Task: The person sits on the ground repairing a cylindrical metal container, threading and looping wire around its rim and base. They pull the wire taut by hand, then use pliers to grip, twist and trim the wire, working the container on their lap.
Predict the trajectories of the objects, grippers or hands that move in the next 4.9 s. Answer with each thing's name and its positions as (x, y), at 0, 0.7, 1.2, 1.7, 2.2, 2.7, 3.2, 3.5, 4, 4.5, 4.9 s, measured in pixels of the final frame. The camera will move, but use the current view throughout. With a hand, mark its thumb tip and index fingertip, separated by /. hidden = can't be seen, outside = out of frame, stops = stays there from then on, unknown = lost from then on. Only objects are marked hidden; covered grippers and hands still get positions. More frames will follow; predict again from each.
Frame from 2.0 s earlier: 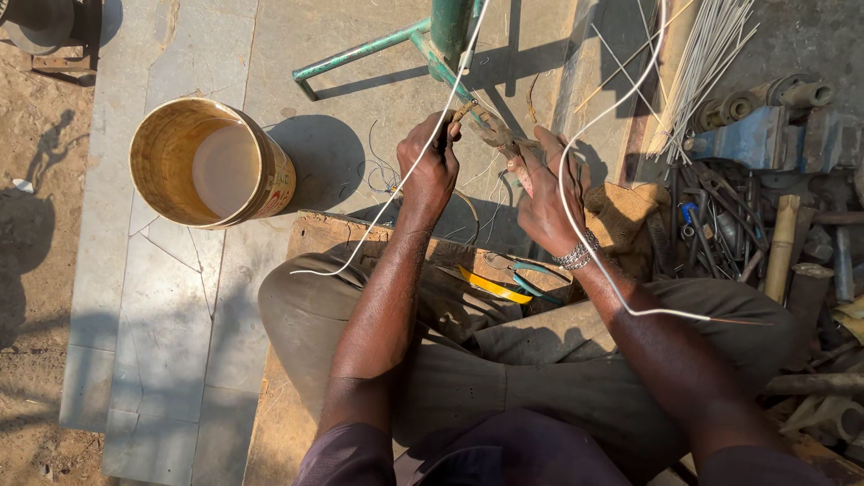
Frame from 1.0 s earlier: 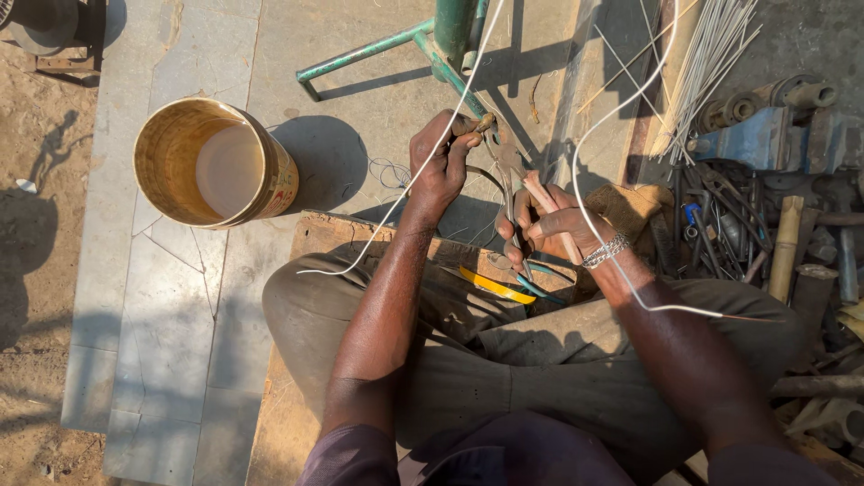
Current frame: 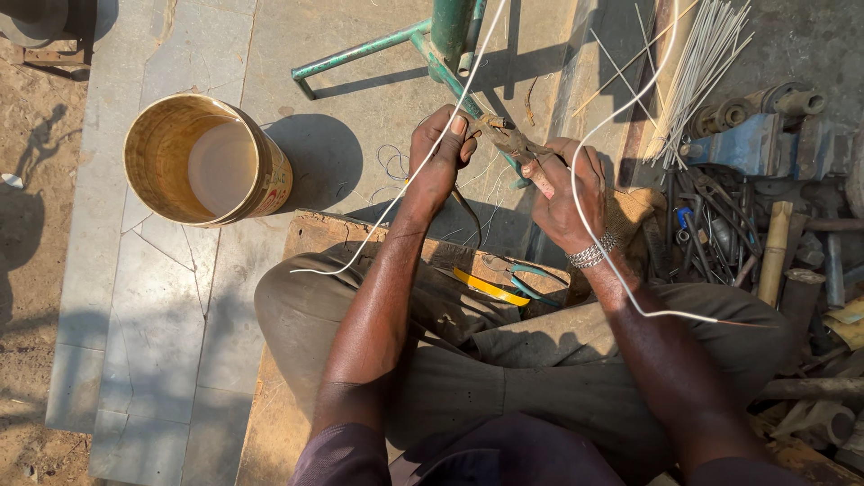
pink-handled pliers: (521, 151) (513, 185) (518, 159) (528, 141) (525, 145) (518, 195) (531, 161) (532, 159) (525, 174) (522, 181) (527, 151)
sheathed cable with coloured wires: (470, 132) (462, 134) (474, 126) (475, 123) (478, 125) (473, 143) (479, 130) (483, 141) (483, 137) (489, 132) (480, 119)
left hand: (463, 117)/(465, 138) (462, 123)/(459, 125) (468, 123)/(470, 114) (473, 120)/(478, 128) (476, 125)/(479, 136) (476, 138)/(478, 136) (477, 131)/(483, 132) (488, 147)/(483, 139) (492, 145)/(474, 144) (498, 138)/(489, 133) (474, 115)/(477, 125)
right hand: (542, 183)/(535, 165) (527, 241)/(506, 228) (537, 204)/(524, 163) (545, 170)/(542, 131) (550, 175)/(536, 152) (555, 253)/(535, 244) (560, 218)/(535, 173) (566, 211)/(540, 171) (544, 232)/(526, 212) (537, 247)/(517, 221) (552, 192)/(533, 153)

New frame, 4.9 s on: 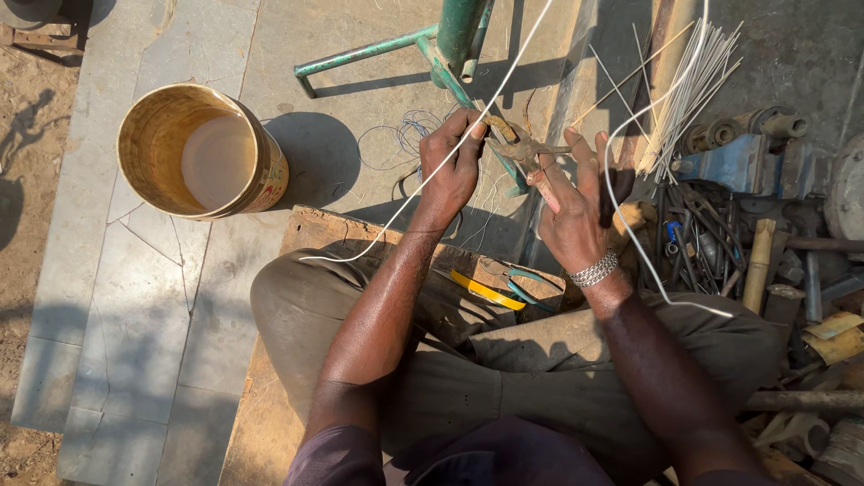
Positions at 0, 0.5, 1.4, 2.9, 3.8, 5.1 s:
pink-handled pliers: (532, 158) (536, 151) (521, 199) (535, 175) (527, 172) (515, 174)
sheathed cable with coloured wires: (489, 124) (491, 132) (483, 143) (465, 143) (472, 129) (480, 130)
left hand: (483, 120)/(485, 130) (488, 125)/(494, 140) (477, 141)/(486, 142) (505, 154)/(460, 165) (478, 133)/(485, 110) (480, 136)/(493, 114)
right hand: (554, 200)/(538, 160) (552, 178)/(548, 153) (552, 257)/(530, 239) (536, 231)/(519, 204) (551, 221)/(527, 183) (540, 220)/(535, 182)

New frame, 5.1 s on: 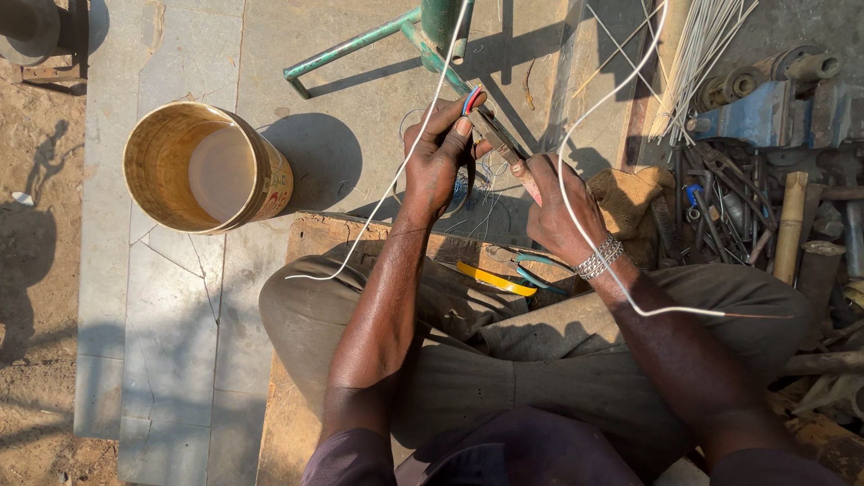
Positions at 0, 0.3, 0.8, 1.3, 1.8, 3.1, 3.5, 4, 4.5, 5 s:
pink-handled pliers: (510, 155) (507, 160) (488, 184) (506, 159) (538, 129) (499, 174) (473, 158) (475, 161) (459, 196) (472, 204)
sheathed cable with coloured wires: (467, 113) (463, 119) (445, 121) (455, 108) (451, 108) (442, 122) (435, 99) (441, 113) (374, 100) (365, 93)
left hand: (468, 120)/(480, 95) (463, 123)/(474, 102) (444, 132)/(451, 119) (447, 112)/(460, 98) (449, 104)/(458, 92) (438, 112)/(448, 99) (429, 87)/(446, 94) (423, 57)/(427, 46) (315, 7)/(327, 2) outside
right hand: (541, 201)/(532, 161) (530, 197)/(524, 182) (505, 247)/(504, 226) (524, 224)/(496, 174) (544, 178)/(532, 129) (521, 220)/(509, 206) (495, 205)/(489, 196) (487, 204)/(488, 192) (495, 256)/(491, 239) (502, 256)/(488, 242)

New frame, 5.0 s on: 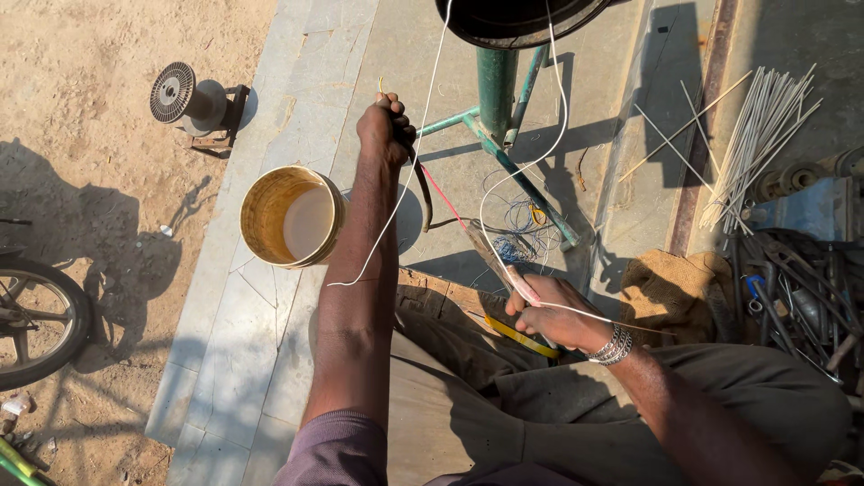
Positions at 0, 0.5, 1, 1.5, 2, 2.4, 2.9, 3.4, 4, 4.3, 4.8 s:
pink-handled pliers: (501, 266) (589, 194) (615, 165) (537, 232) (608, 190) (552, 224) (558, 219) (531, 280) (501, 346) stops
teal-handled wire cutters: (553, 331) (553, 331) (553, 331) (553, 331) (553, 331) (553, 331) (553, 331) (553, 331) (549, 319) (557, 272) (552, 225)
sheathed cable with coloured wires: (419, 167) (464, 126) (573, 201) (495, 189) (531, 203) (516, 212) (466, 208) (467, 184) (473, 174) (471, 176) (499, 190)
left hand: (381, 87)/(396, 90) (477, 124)/(477, 104) (576, 211)/(578, 208) (474, 122)/(485, 115) (485, 185)/(481, 190) (505, 190)/(520, 201) (465, 198)/(470, 202) (462, 189)/(464, 181) (471, 185)/(469, 189) (472, 184)/(468, 189) (498, 196)/(493, 204)
right hand: (524, 316)/(514, 302) (564, 228)/(559, 209) (573, 198)/(575, 189) (523, 250)/(544, 252) (575, 220)/(570, 213) (532, 253)/(523, 246) (540, 257)/(545, 257) (502, 357)/(499, 344) (563, 338)/(570, 313) (556, 277)/(549, 263) (545, 268)/(537, 247)

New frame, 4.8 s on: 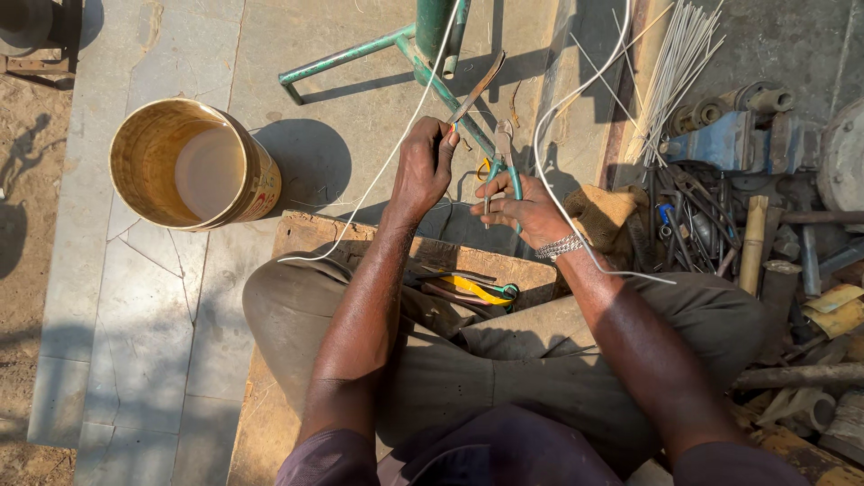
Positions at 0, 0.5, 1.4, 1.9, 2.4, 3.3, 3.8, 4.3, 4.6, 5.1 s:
teal-handled wire cutters: (506, 162) (494, 176) (495, 194) (501, 194) (503, 192) (500, 188) (504, 186) (505, 182) (505, 186) (493, 184)
sheathed cable with coloured wires: (452, 124) (473, 144) (477, 157) (478, 161) (482, 165) (476, 164) stops
left hand: (453, 132)/(445, 141) (474, 149)/(463, 155) (472, 166)/(468, 163) (473, 170)/(468, 168) (470, 176)/(470, 171) (481, 165)/(468, 170) (470, 161)/(465, 171) (476, 162)/(468, 171) (484, 171)/(471, 175) (476, 164)/(469, 162)
right hand: (497, 208)/(488, 186) (491, 235)/(483, 171) (505, 241)/(482, 173) (511, 236)/(486, 178) (516, 232)/(489, 179) (513, 233)/(482, 185) (528, 229)/(491, 210) (531, 227)/(483, 185) (518, 232)/(487, 180) (486, 214)/(484, 172)

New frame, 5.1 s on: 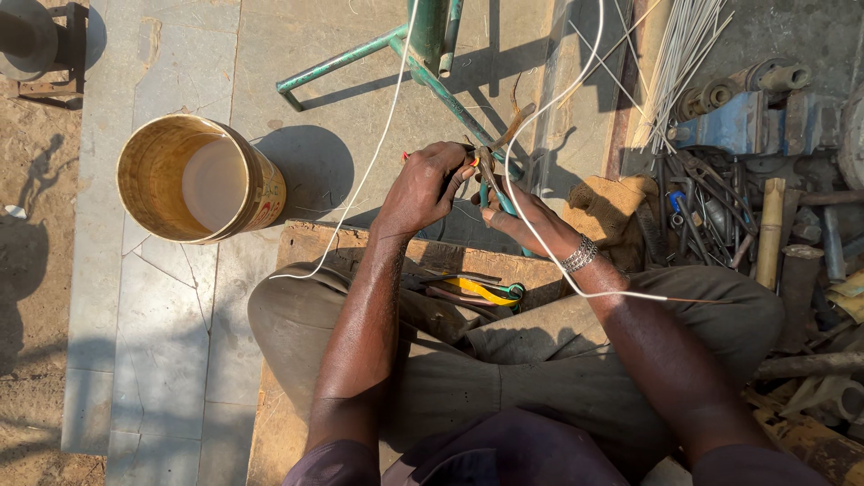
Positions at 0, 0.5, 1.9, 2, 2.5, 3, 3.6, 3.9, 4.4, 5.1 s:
teal-handled wire cutters: (491, 185) (515, 153) (522, 137) (505, 140) (504, 162) (496, 180) (499, 180) (513, 164) (497, 171) (534, 138)
sheathed cable with coloured wires: (474, 161) (461, 148) (502, 190) (495, 176) (459, 141) (473, 150) (473, 156) (468, 154) (493, 189) (502, 205)
left hand: (473, 166)/(466, 164) (466, 159)/(458, 159) (506, 209)/(505, 206) (495, 188)/(498, 189) (456, 145)/(464, 152) (470, 155)/(471, 159) (470, 161)/(469, 170) (463, 159)/(469, 168) (491, 191)/(488, 186) (506, 188)/(518, 192)
right hand: (487, 215)/(483, 172) (493, 184)/(500, 164) (507, 169)/(505, 142) (499, 168)/(501, 143) (513, 198)/(495, 147) (503, 212)/(487, 139) (513, 201)/(510, 157) (503, 181)/(526, 148) (496, 189)/(487, 168) (532, 156)/(520, 150)

